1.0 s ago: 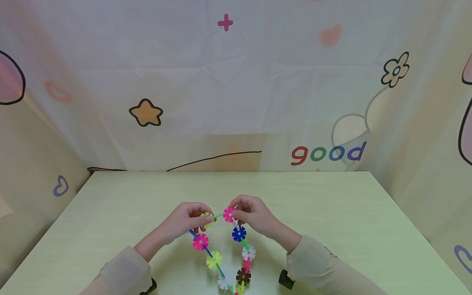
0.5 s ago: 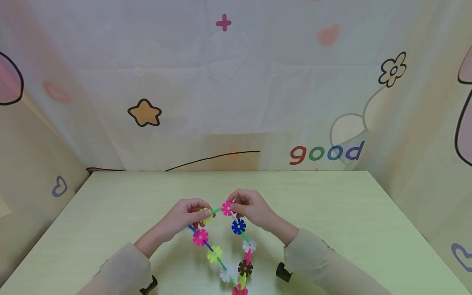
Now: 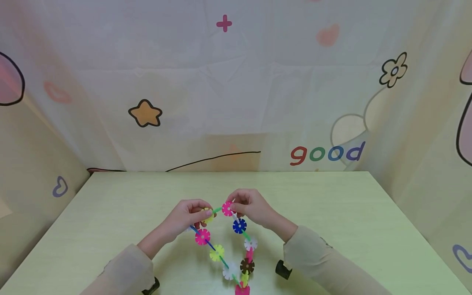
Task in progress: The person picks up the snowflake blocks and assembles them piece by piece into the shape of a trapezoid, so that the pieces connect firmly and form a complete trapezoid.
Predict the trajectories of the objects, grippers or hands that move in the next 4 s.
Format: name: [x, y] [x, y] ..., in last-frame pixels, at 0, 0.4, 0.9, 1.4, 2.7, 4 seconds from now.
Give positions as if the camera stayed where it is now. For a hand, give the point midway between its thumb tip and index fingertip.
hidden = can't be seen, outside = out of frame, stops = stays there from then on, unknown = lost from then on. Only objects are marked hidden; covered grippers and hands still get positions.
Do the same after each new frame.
colorful snowflake block trapezoid: [228, 244] [229, 247] [231, 252] [231, 256] [223, 250] [249, 202]
left hand: [219, 208] [221, 210] [224, 216] [225, 221] [216, 218] [231, 192]
right hand: [232, 201] [232, 204] [234, 209] [235, 215] [252, 243] [270, 185]

